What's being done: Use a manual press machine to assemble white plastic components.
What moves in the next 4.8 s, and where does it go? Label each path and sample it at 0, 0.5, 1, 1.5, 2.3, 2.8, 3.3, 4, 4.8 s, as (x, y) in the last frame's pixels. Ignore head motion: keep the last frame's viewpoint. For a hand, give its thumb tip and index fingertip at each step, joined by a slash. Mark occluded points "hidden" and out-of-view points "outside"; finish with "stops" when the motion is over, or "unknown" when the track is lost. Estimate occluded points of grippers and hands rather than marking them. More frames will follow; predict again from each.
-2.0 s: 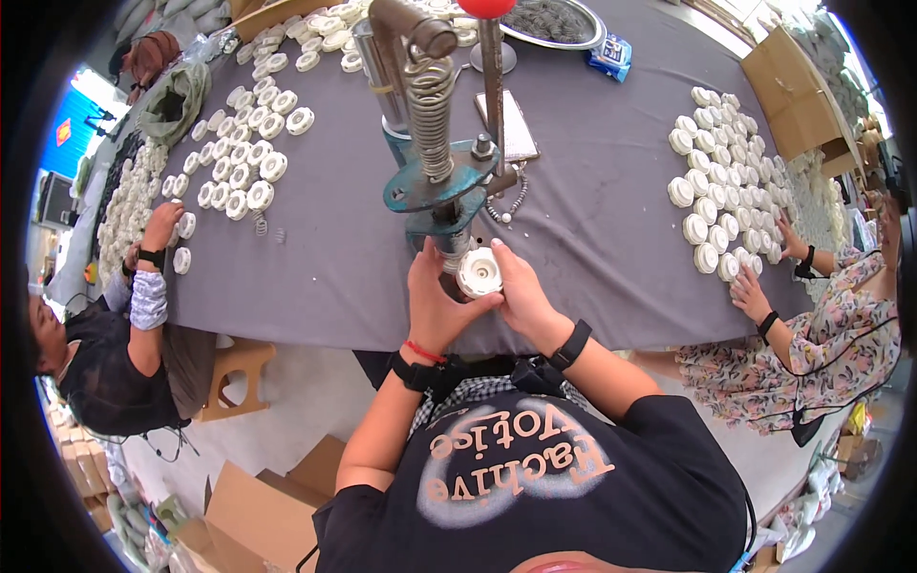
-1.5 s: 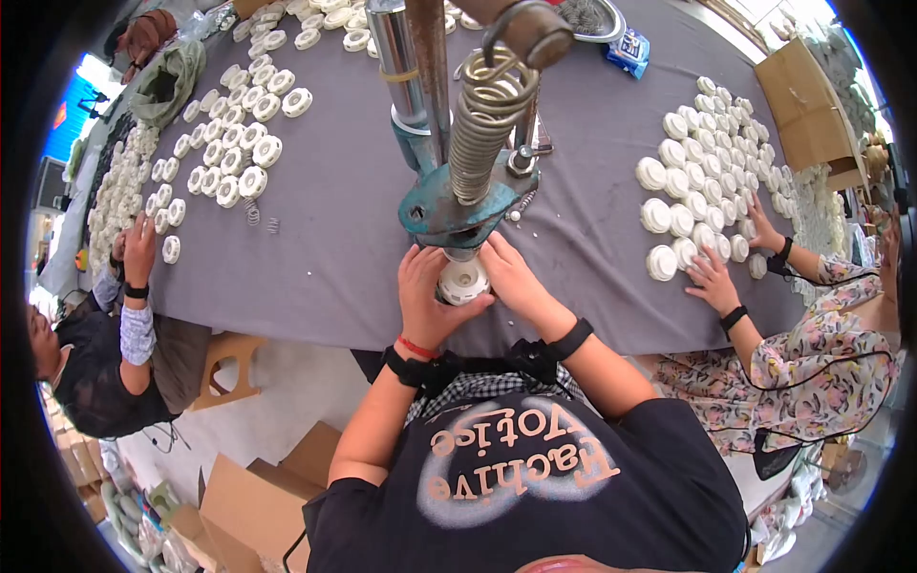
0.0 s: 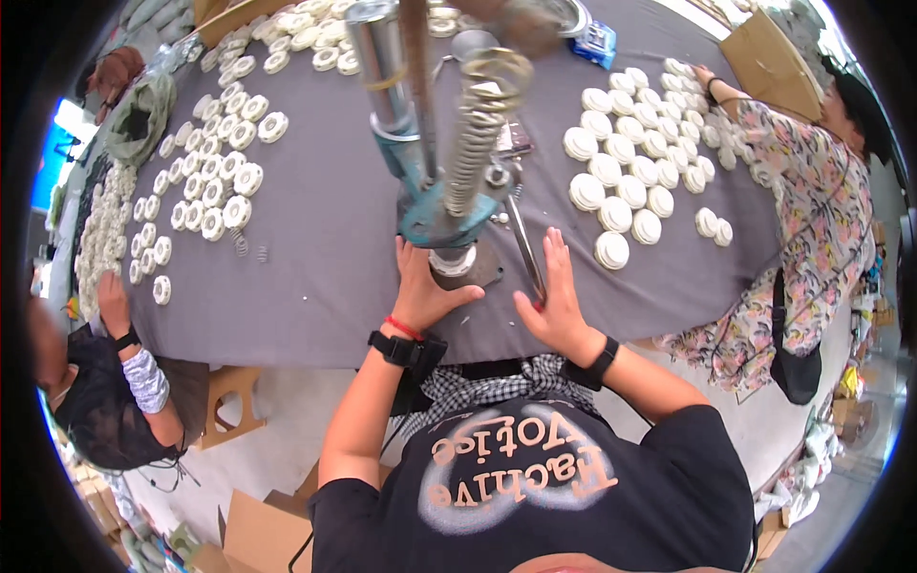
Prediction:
press lever with red knob: (524, 246) (495, 62) (495, 62) (495, 62) (532, 79) (561, 239) (566, 183) (472, 60) (472, 60)
round white plastic component: (453, 261) (428, 282) (290, 213) stops
round white plastic component: (612, 249) (612, 249) (565, 269) (457, 278) (443, 255) (455, 250) (447, 242) (328, 258) (328, 258)
round white plastic component: (615, 215) (615, 215) (615, 215) (615, 215) (615, 215) (615, 215) (615, 215) (510, 278) (439, 244)
round white plastic component: (586, 191) (586, 191) (586, 191) (586, 191) (586, 191) (586, 191) (586, 191) (586, 191) (563, 195)
left hand: (480, 293)/(443, 229) (444, 297)/(408, 257) (464, 302)/(438, 277) (475, 296)/(436, 265) (474, 264)/(441, 228) (487, 257)/(441, 214) (468, 253)/(440, 221) (471, 315)/(426, 266) (469, 247)/(436, 221)
right hand: (527, 291)/(545, 242) (572, 233)/(582, 200) (577, 261)/(573, 243) (471, 272)/(476, 243) (590, 35)/(579, 13) (604, 320)/(583, 243) (652, 254)/(650, 178) (516, 276)/(509, 256) (567, 200)/(572, 183)

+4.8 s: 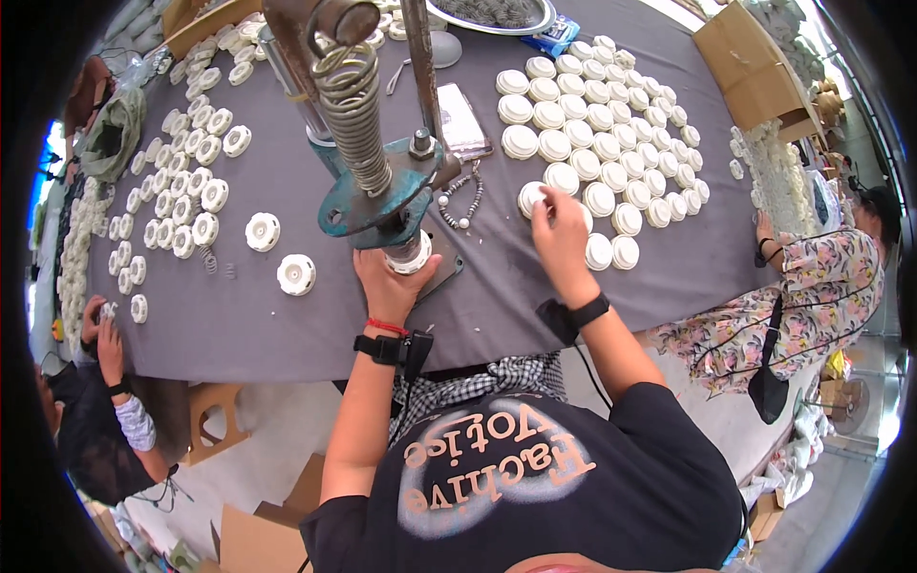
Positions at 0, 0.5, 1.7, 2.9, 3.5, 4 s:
press lever with red knob: (424, 74) (443, 72) (511, 223) (450, 74) (525, 127) (484, 213)
round white plastic component: (407, 255) (415, 250) (413, 248) (279, 245) stops
round white plastic component: (534, 201) (542, 208) (542, 208) (411, 248) (411, 250) (403, 242)
left hand: (439, 256)/(405, 231) (440, 263)/(417, 234) (441, 253)/(388, 224) (435, 264)/(396, 231) (427, 270)/(392, 231) (437, 266)/(374, 216)
right hand: (539, 206)/(545, 187) outside (578, 333)/(568, 306) (442, 219)/(438, 228) (527, 60)/outside (484, 265)/(489, 218)

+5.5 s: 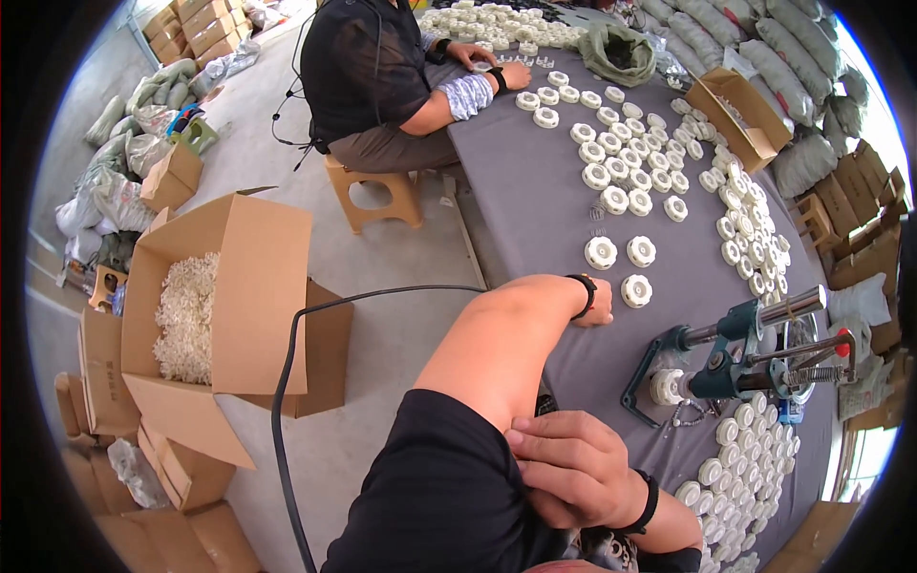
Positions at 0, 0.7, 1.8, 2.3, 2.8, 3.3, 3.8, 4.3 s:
round white plastic component: (665, 387) (665, 387) (678, 394) (621, 328) (649, 337) stops
round white plastic component: (688, 494) (688, 494) (665, 438) (675, 392) (658, 373) (657, 381) (661, 385) (653, 379)
left hand: (591, 317)/(591, 312) (588, 323)/(587, 321) (651, 400)/(658, 374) (611, 322)/(621, 291) (653, 396)/(668, 357) (649, 401)/(669, 369) (653, 404)/(673, 373) (643, 399)/(662, 363)
right hand: (515, 470)/(516, 461) (582, 445)/(592, 429) (680, 449)/(665, 435) (692, 394)/(684, 394) (680, 376)/(664, 373) (675, 385)/(663, 382) (675, 386)/(670, 379) (803, 356)/(819, 324)

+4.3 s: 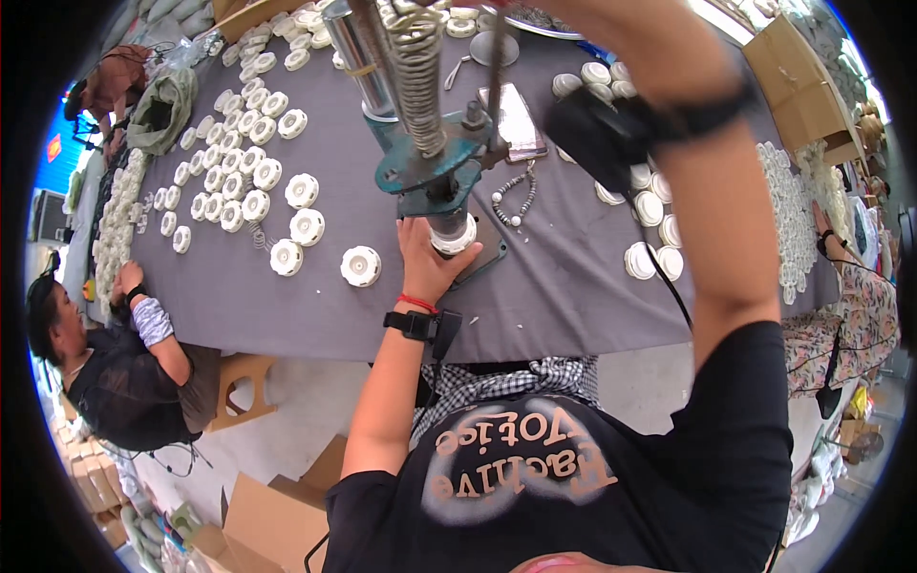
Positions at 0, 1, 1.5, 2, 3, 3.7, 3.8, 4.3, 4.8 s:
press lever with red knob: (496, 72) (512, 46) (512, 46) (512, 46) (554, 215) (537, 67) stops
round white plastic component: (454, 235) (384, 254) (294, 275) stops
round white plastic component: (640, 259) (546, 258) (488, 257) (468, 225) (469, 226) (473, 232) (454, 252) (343, 260) (343, 260)
left hand: (477, 249)/(445, 211) (400, 262)/(359, 230) (516, 292)/(474, 243) (491, 235)/(468, 201) (483, 253)/(474, 190) (497, 250)/(468, 214) (477, 265)/(443, 234) (351, 308)/(452, 279) (357, 325)/(454, 277)
right hand: (499, 32)/outside (615, 259)/(641, 227) (514, 242)/(489, 240) (485, 196)/(476, 209) (577, 291)/(594, 223) (540, 18)/outside (561, 119)/(592, 42) (489, 345)/(467, 329) (449, 382)/(413, 366)

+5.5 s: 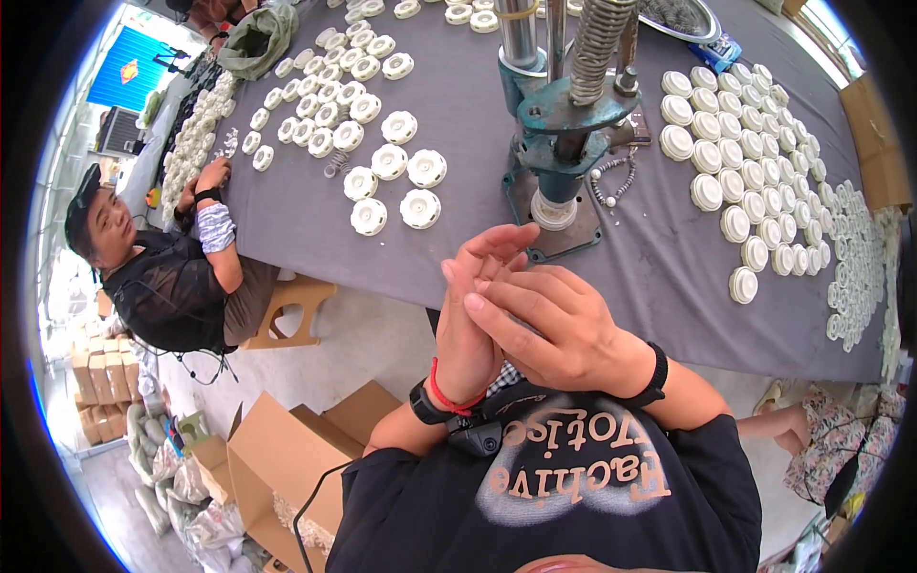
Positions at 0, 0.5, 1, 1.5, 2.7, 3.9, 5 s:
left hand: (432, 259)/(511, 227) (427, 270)/(494, 224) (431, 277)/(494, 223) (410, 264)/(531, 232) (474, 257)/(523, 252) (453, 257)/(516, 245) (523, 270)/(554, 276)
right hand: (504, 328)/(471, 300) (509, 345)/(474, 311) (513, 344)/(478, 311) (509, 335)/(478, 307) (497, 295)/(472, 270) (485, 304)/(464, 271) (522, 276)/(517, 264)

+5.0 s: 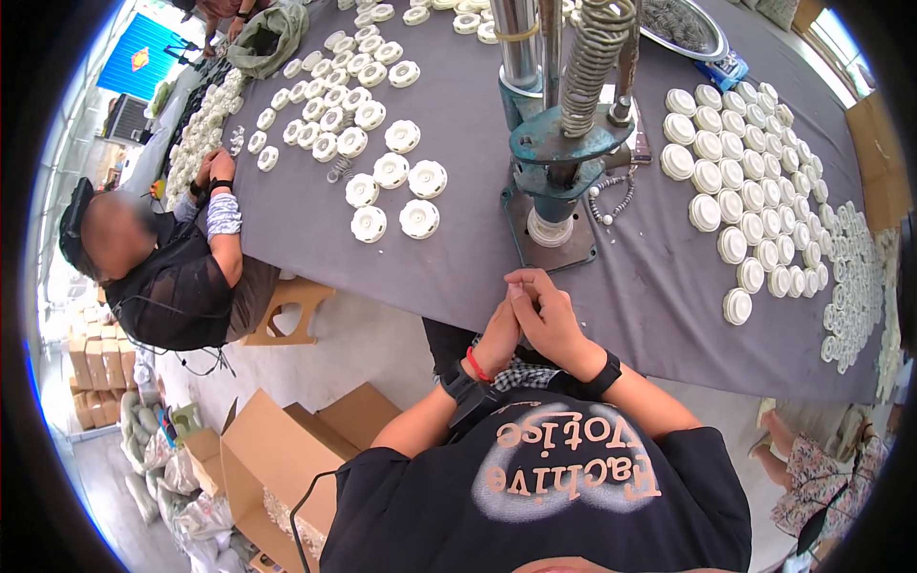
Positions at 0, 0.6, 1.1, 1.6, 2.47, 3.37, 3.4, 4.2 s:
press lever with red knob: (628, 69) (628, 69) (628, 69) (628, 69) (628, 69) (628, 69) (628, 69) (658, 101)
round white plastic component: (418, 219) (418, 219) (418, 219) (408, 201) hidden hidden hidden hidden
round white plastic component: hidden hidden hidden hidden hidden (571, 252) (567, 248) (550, 231)
left hand: (519, 284)/(549, 291) (513, 282)/(544, 291) (513, 283)/(532, 284) (480, 189)/(465, 153) (432, 160)/(424, 137) (566, 288)/(522, 228) (571, 284)/(525, 221) (580, 242)/(542, 200)
right hand: (516, 291)/(512, 279) (512, 289)/(508, 276) (516, 289)/(514, 263) (598, 272)/(589, 268) (592, 273)/(585, 275) (597, 243)/(579, 239) (586, 234)/(565, 235) (705, 90)/(694, 84)

